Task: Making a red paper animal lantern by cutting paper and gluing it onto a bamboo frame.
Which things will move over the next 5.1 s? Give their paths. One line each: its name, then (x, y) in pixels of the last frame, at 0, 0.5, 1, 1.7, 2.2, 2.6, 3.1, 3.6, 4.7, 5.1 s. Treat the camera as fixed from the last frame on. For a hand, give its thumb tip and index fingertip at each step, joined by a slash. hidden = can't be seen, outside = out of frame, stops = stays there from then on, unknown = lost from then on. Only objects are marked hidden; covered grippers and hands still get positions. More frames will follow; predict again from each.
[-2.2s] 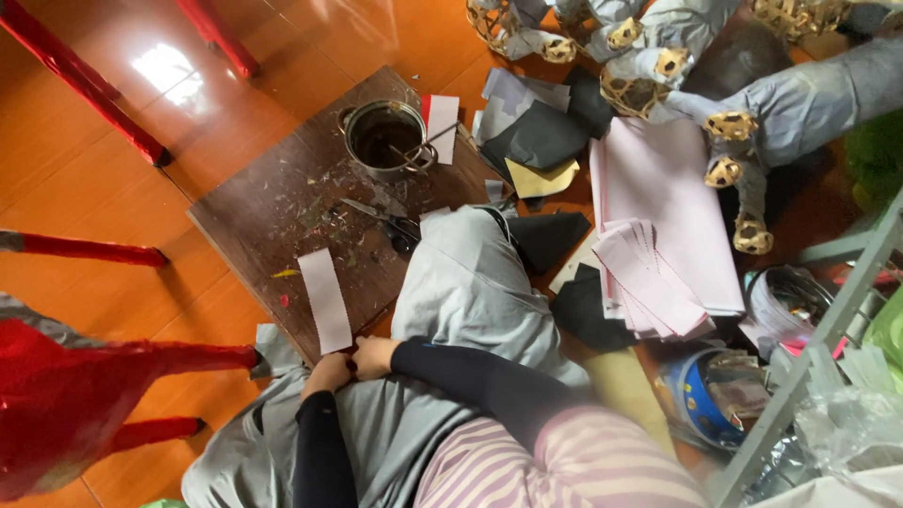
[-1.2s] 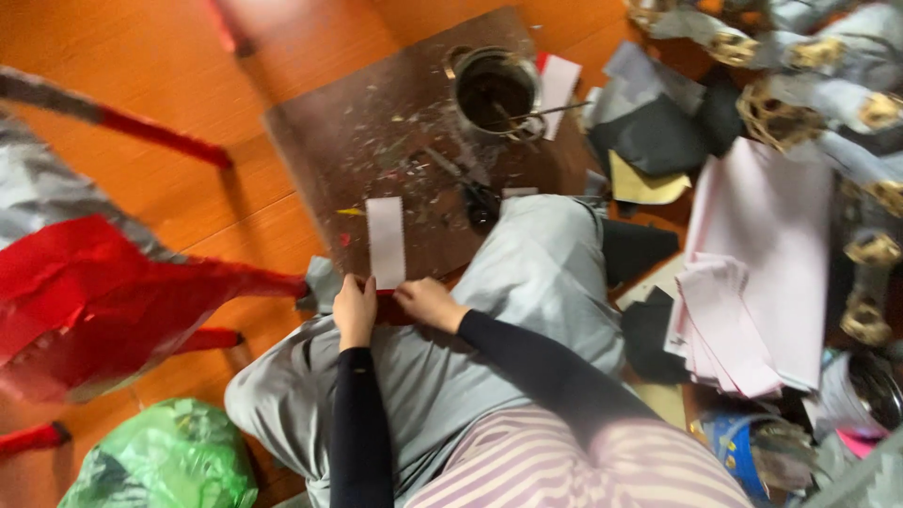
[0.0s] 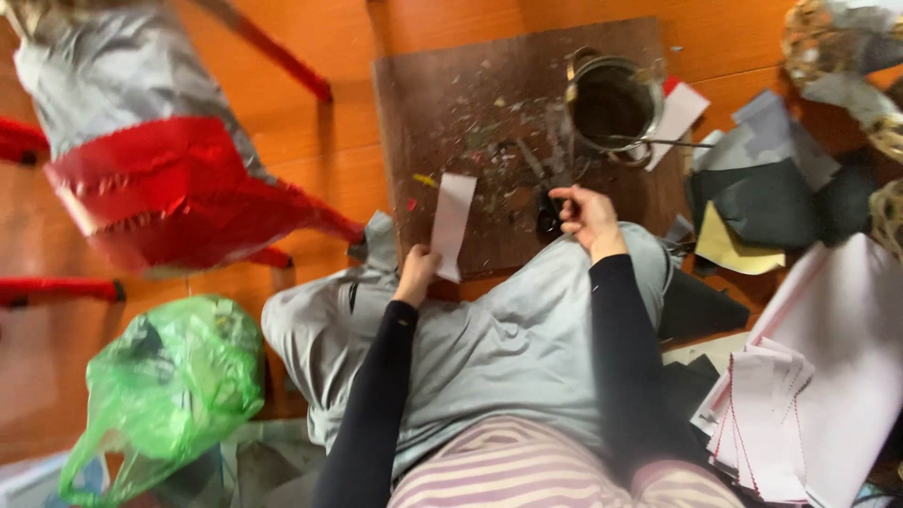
red paper strip with white back: (451, 226) (440, 227) (441, 223) (444, 221) (442, 229) (445, 225) (426, 217) (359, 276) (73, 136) (70, 139)
wooden glue stick: hidden hidden (455, 239) (471, 242) (471, 202) (529, 184) (600, 162) stops
left hand: (438, 254)/(435, 251) (445, 256)/(446, 244) (448, 256)/(456, 261) (447, 249)/(459, 250) (442, 273)/(442, 256) (447, 274)/(453, 265) (443, 258)/(442, 250) (326, 302)/(303, 296) (31, 196)/(14, 157) (36, 190)/(16, 150)
right hand: (576, 184)/(557, 189) (499, 225)/(493, 211) (484, 259)/(469, 243) (513, 284)/(490, 262) (494, 238)/(478, 219) (481, 215)/(475, 201) (584, 190)/(562, 185) (429, 237)/(417, 233) (199, 109)/(164, 80) (204, 126)/(165, 90)

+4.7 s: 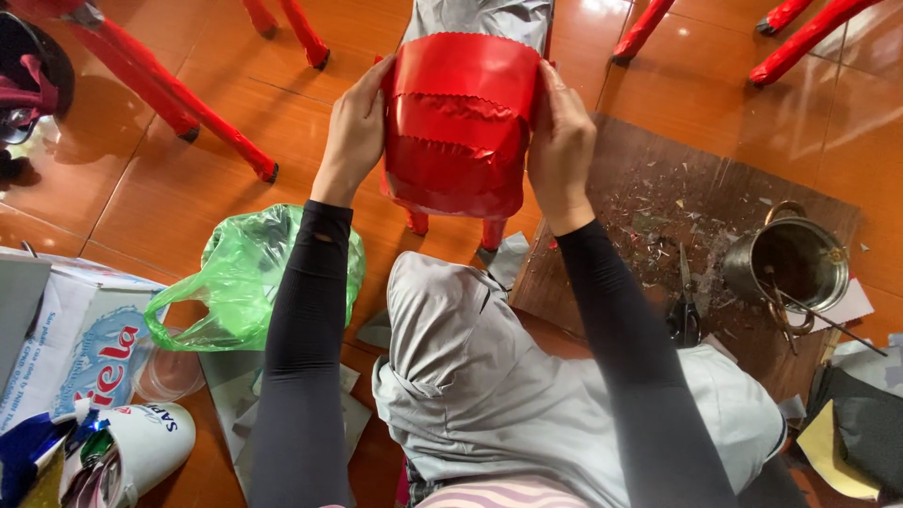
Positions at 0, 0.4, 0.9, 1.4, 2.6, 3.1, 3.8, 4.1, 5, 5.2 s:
red paper strip with white back: (466, 68) (459, 65) (471, 61) (479, 69) hidden hidden hidden (544, 140) stops
pale pink zigzag-edged paper strips: outside outside outside outside outside outside (823, 412) (623, 392) (620, 387) (617, 388)
left hand: (378, 88)/(390, 53) (386, 86)/(396, 49) (392, 102)/(406, 61) (384, 132)/(390, 98) (556, 371)/(563, 353) (566, 369)/(570, 349) (624, 354)/(645, 350) (597, 331)/(603, 315) (605, 360)/(602, 314) (600, 361)/(599, 316)
right hand: (549, 96)/(546, 60) (534, 109)/(536, 67) (539, 114)/(538, 72) (523, 123)/(532, 78) outside outside (673, 448)/(687, 431) (563, 442)/(559, 430) (571, 445)/(583, 442) (570, 447)/(581, 444)

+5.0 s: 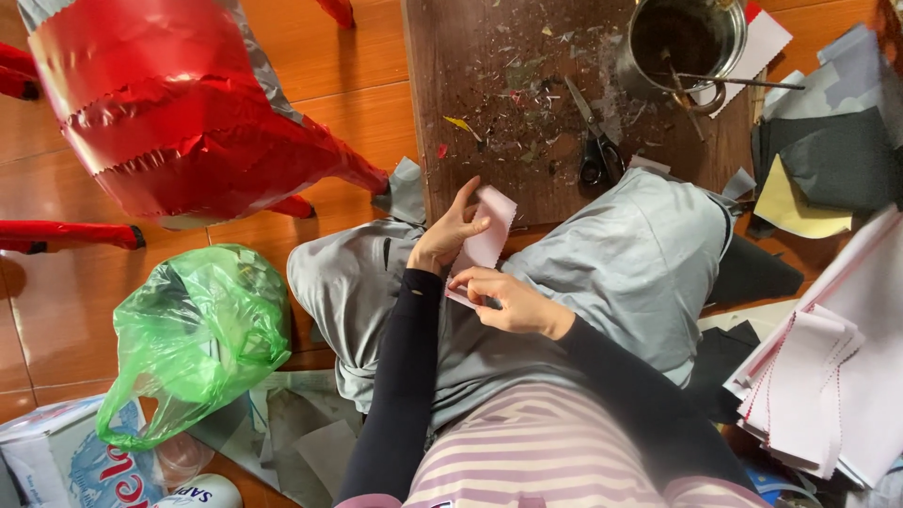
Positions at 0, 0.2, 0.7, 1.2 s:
pale pink zigzag-edged paper strips: (480, 243) (481, 244) (479, 253) (461, 213)
left hand: (490, 221)/(479, 178) (492, 224)/(479, 181) (479, 205)/(481, 194) (453, 192)/(449, 169)
right hand: (479, 314)/(487, 306) (480, 316)/(486, 309) (530, 221)/(518, 205) (601, 168)/(612, 123)

